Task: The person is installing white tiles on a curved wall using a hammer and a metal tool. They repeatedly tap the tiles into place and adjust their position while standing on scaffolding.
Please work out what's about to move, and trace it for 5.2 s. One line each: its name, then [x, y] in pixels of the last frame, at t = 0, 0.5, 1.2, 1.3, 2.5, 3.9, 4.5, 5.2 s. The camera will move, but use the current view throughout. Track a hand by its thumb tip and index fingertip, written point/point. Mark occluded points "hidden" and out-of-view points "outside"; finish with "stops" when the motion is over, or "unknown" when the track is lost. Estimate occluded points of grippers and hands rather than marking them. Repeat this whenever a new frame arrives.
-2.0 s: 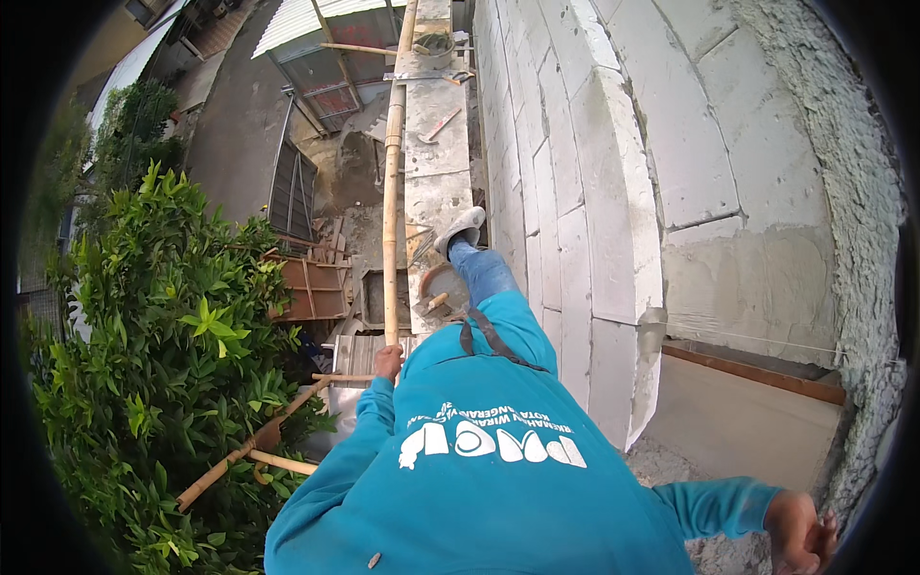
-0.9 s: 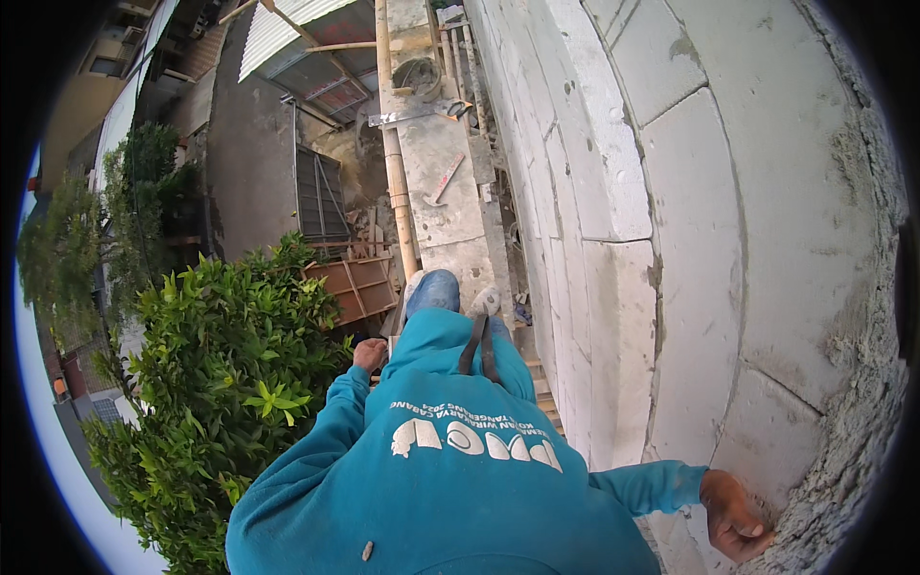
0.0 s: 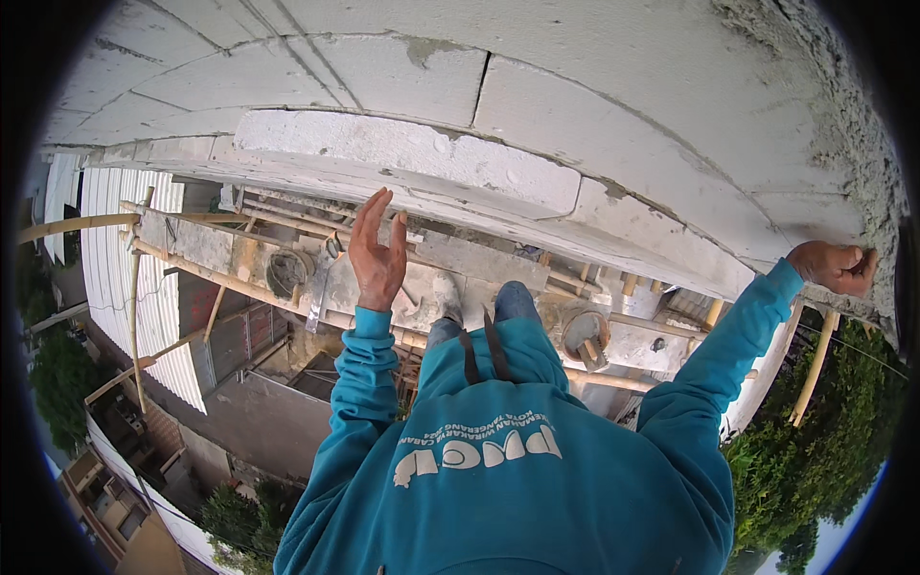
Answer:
pink and silver claw hammer: [408, 296] [408, 296] hidden hidden hidden [454, 354] [491, 344] [499, 353]
left hand: [406, 221]/[394, 197] [457, 197]/[454, 155] [452, 197]/[450, 144] [451, 195]/[450, 142] [441, 122]/[470, 77] [484, 163]/[497, 130] [472, 168]/[478, 136] [432, 175]/[428, 140]
right hand: [861, 253]/[872, 251] [750, 338]/[761, 336] [492, 398]/[490, 398] [484, 395]/[482, 393] [388, 316]/[386, 317] [446, 342]/[438, 347] [498, 332]/[505, 330] [483, 344]/[487, 352]

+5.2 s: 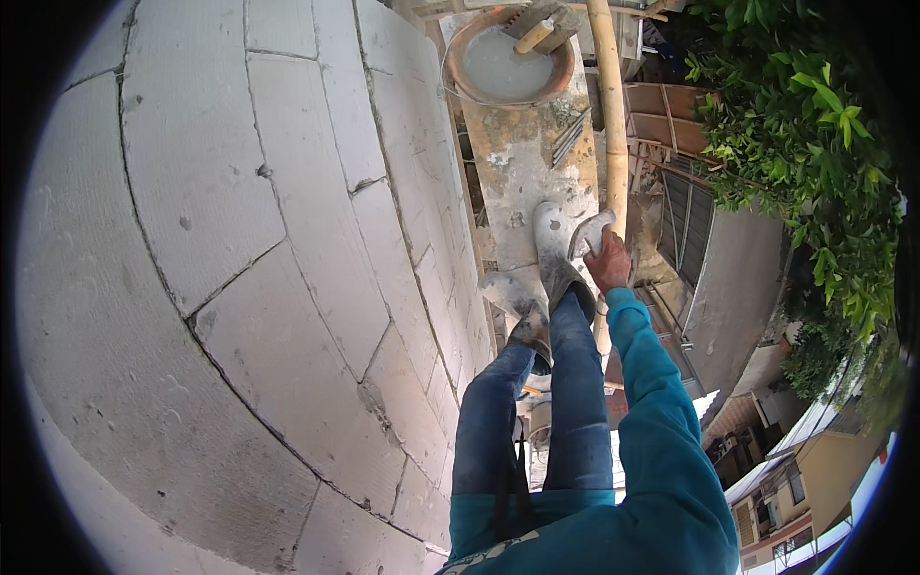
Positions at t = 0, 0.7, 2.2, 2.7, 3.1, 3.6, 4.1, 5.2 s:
pink and silver claw hammer: [597, 239] [661, 341] outside outside outside [624, 461] [527, 538] [78, 397]
short metal rod: hidden hidden hidden outside [213, 557] [52, 309] [52, 239] [76, 208]
short metal rod: hidden hidden [364, 574] outside [280, 560] [93, 347] [89, 290] hidden
left hand: [363, 549]/[344, 551] [373, 555]/[332, 560] outside/[352, 570] outside [208, 557]/[196, 519] [49, 318]/[51, 306] [45, 248]/[55, 243] [65, 233]/[79, 235]
right hand: [589, 252]/[603, 237] [634, 358]/[658, 328] outside outside outside [623, 428]/[603, 400] [482, 534]/[437, 462] [98, 447]/[103, 396]

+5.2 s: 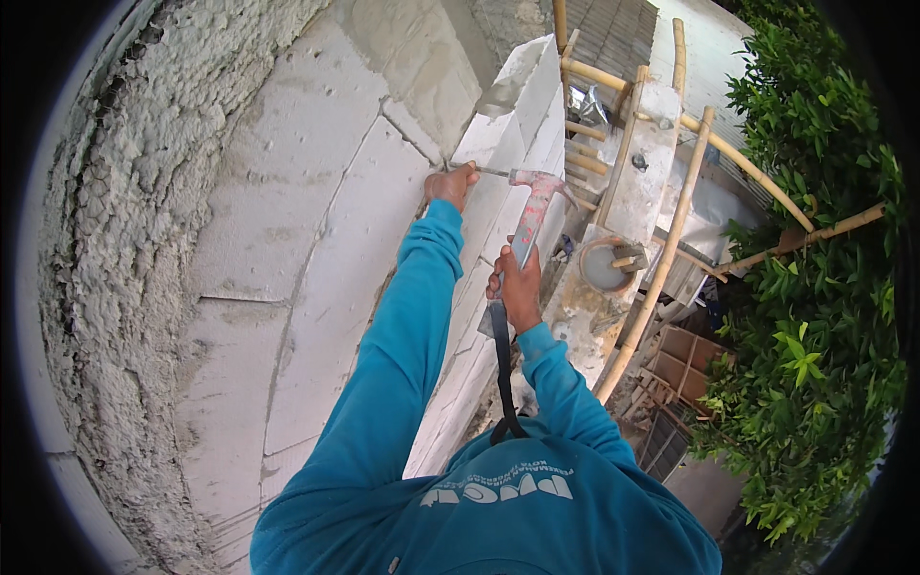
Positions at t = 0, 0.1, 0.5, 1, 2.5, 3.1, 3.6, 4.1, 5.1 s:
pink and silver claw hammer: [525, 237] [526, 239] [524, 240] [617, 258] [552, 247] [579, 247] [549, 241] [532, 241] [522, 238]
left hand: [468, 166]/[463, 172] [466, 170]/[454, 169] [466, 199]/[473, 163] [455, 198]/[473, 161] [451, 194]/[465, 161] [449, 193]/[462, 161] stops
right hand: [505, 245]/[508, 241] [507, 247]/[510, 243] [503, 251]/[508, 243] [602, 239]/[609, 237] [536, 243]/[539, 248] [562, 236]/[563, 241] [529, 237]/[532, 242] [510, 243]/[513, 246] [501, 239]/[505, 242]

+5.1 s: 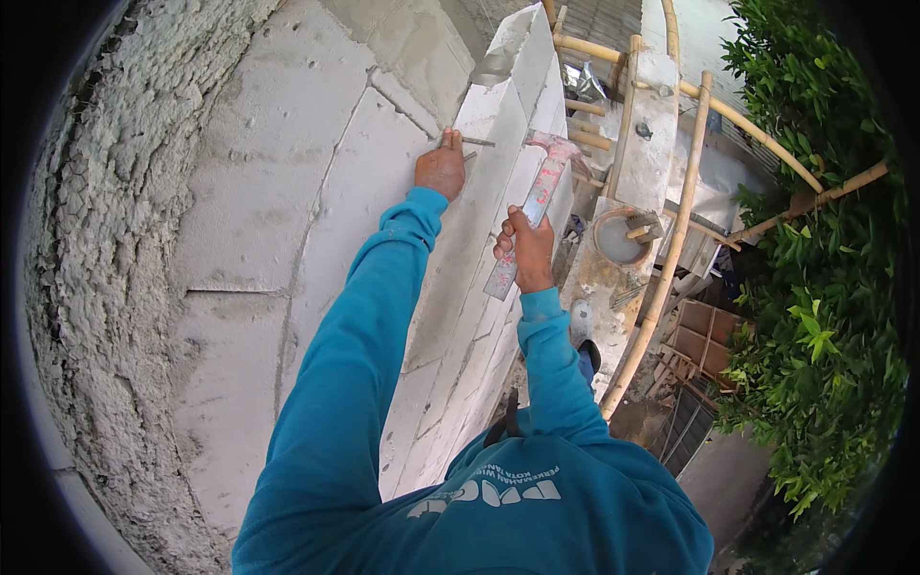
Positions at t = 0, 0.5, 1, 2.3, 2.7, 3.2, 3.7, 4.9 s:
pink and silver claw hammer: [533, 208] [530, 199] [542, 213] [561, 219] [618, 238] [596, 226] [556, 219] [522, 359]
short metal rod: hidden hidden hidden [472, 157] [467, 165] [469, 162] [474, 158] [447, 357]
left hand: [450, 165]/[453, 133] [451, 162]/[453, 132] [448, 167]/[450, 135] [458, 159]/[460, 129] [450, 166]/[454, 131] [450, 164]/[455, 129] [457, 159]/[461, 126] [485, 363]/[482, 333]
right hand: [511, 211]/[515, 214] [506, 204]/[511, 205] [519, 215]/[522, 219] [529, 206]/[532, 211] [598, 207]/[595, 213] [571, 197]/[568, 202] [525, 208]/[531, 213] [497, 363]/[511, 355]

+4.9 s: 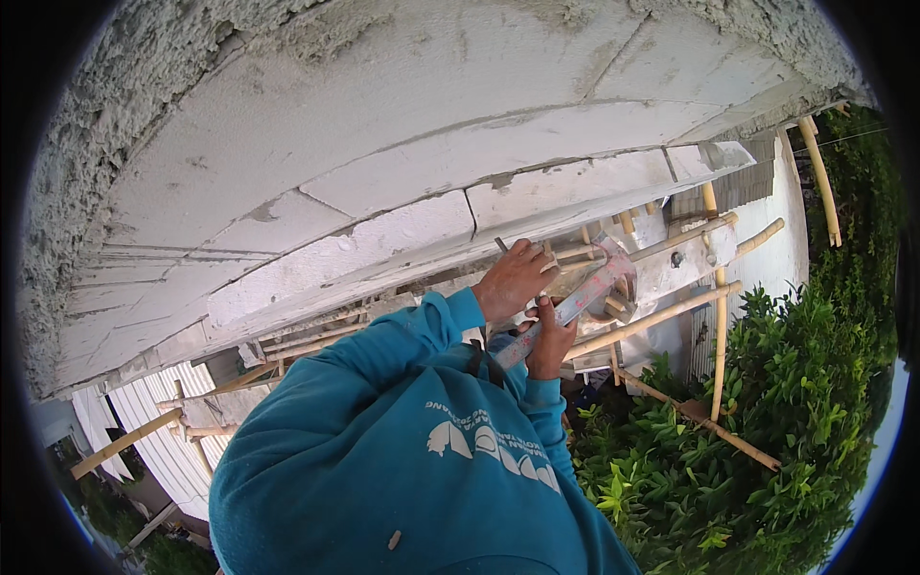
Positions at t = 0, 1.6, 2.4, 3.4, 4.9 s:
pink and silver claw hammer: [563, 312] [557, 323] [558, 320] [537, 334] [496, 290]
short metal rod: [509, 253] [528, 240] [524, 236] [514, 210] [516, 203]
left hand: [536, 288]/[557, 267] [527, 221]/[535, 226] [520, 221]/[529, 229] [519, 211]/[523, 222] [518, 205]/[516, 213]
right hand: [545, 297]/[553, 300] [545, 310]/[549, 309] [545, 309]/[547, 309] [525, 311]/[522, 314] [463, 287]/[470, 287]

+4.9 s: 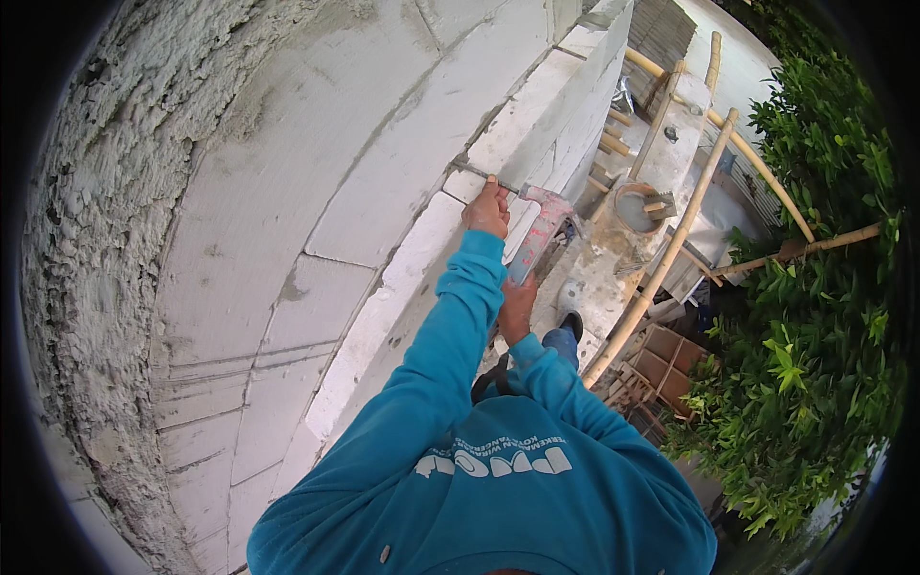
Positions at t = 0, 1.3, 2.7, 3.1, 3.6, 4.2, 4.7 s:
pink and silver claw hammer: [529, 250] [546, 271] [547, 253] [504, 259] [498, 257] [502, 260] [494, 261]
left hand: [492, 176]/[497, 184] [479, 198]/[480, 165] [470, 194]/[472, 163] stops
right hand: [501, 268]/[508, 265] [516, 261]/[517, 265] [526, 253]/[531, 255] [490, 263]/[498, 263] [509, 258]/[513, 262] [487, 259]/[493, 260] [479, 262]/[486, 263]

